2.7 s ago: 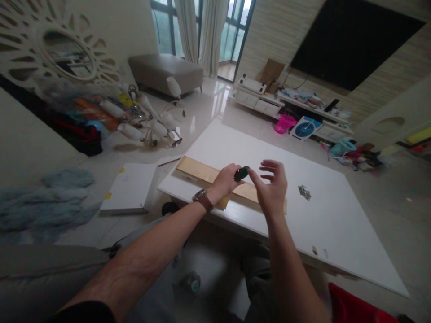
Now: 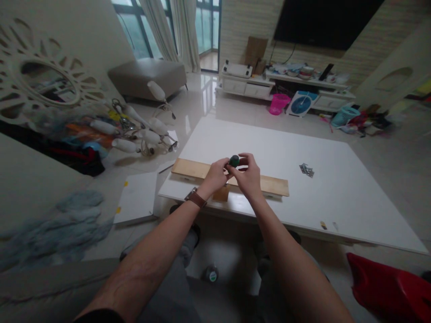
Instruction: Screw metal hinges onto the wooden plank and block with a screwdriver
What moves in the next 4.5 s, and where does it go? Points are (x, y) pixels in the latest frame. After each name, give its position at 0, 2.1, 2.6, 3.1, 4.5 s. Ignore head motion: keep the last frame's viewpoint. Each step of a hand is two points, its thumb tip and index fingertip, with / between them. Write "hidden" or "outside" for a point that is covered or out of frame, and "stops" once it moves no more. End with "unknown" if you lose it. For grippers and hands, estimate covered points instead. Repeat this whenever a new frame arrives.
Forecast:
left hand: (231, 173)/(233, 168) (232, 165)/(231, 159) (232, 169)/(235, 160) (233, 172)/(238, 165) (232, 173)/(235, 166)

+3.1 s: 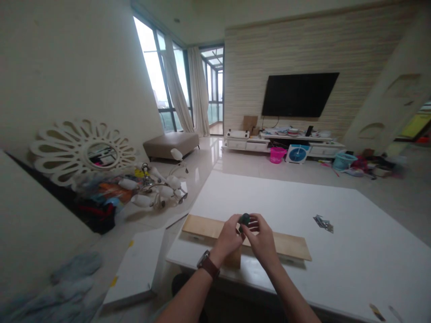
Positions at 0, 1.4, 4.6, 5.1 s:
right hand: (243, 224)/(246, 218) (239, 225)/(244, 217) (258, 217)/(263, 206) (243, 223)/(248, 216)

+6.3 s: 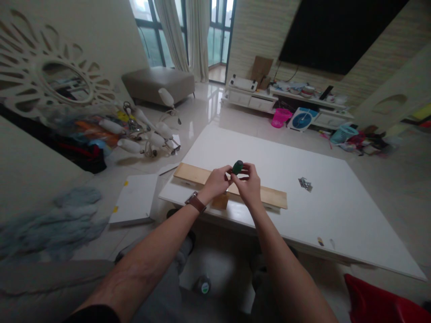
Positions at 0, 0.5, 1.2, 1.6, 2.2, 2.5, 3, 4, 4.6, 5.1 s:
green-handled screwdriver: (236, 170) (236, 171) (235, 169) (236, 170) (234, 170) (234, 169) (234, 169) (236, 169) (253, 167) (268, 168)
left hand: (232, 180)/(235, 176) (232, 180)/(234, 178) (232, 181)/(235, 176) (232, 182)/(235, 178) (228, 179)/(231, 180) (231, 181)/(233, 178) (229, 179)/(232, 176) (231, 180)/(232, 178) (225, 188)/(228, 187) (226, 187)/(224, 190)
right hand: (233, 174)/(240, 166) (232, 173)/(239, 166) (233, 173)/(238, 165) (233, 174)/(239, 165) (231, 172)/(239, 164) (232, 172)/(239, 164) (232, 172)/(238, 165) (234, 171)/(242, 162) (248, 167)/(256, 162) (263, 168)/(272, 164)

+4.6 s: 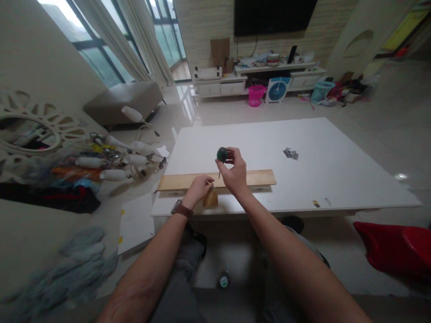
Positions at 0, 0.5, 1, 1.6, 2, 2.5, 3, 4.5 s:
green-handled screwdriver: (222, 158) (235, 154) (247, 150) (260, 152) (262, 152) (261, 152) (260, 153) (222, 159)
left hand: (212, 185)/(214, 183) (212, 183)/(211, 187) (211, 186)/(212, 188) (213, 182)/(207, 188) (213, 187)/(212, 188) (212, 183)/(209, 187) (227, 193)/(229, 194) unknown
right hand: (217, 159)/(223, 152) (230, 156)/(237, 148) (241, 151)/(249, 145) (253, 151)/(263, 145) (256, 151)/(265, 145) (254, 152)/(264, 146) (254, 152)/(263, 146) (220, 161)/(225, 153)

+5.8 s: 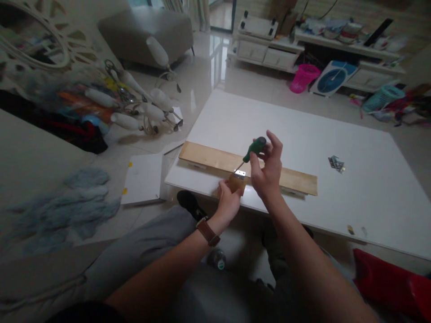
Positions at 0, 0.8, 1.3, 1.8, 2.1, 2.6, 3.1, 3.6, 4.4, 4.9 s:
green-handled screwdriver: (253, 150) (247, 151) (250, 148) (248, 150) (246, 150) (247, 151) (245, 151) stops
right hand: (252, 154)/(261, 133) (251, 157)/(253, 140) (249, 162)/(253, 149) (243, 163)/(241, 150) (244, 164)/(242, 155) (242, 164)/(242, 154) stops

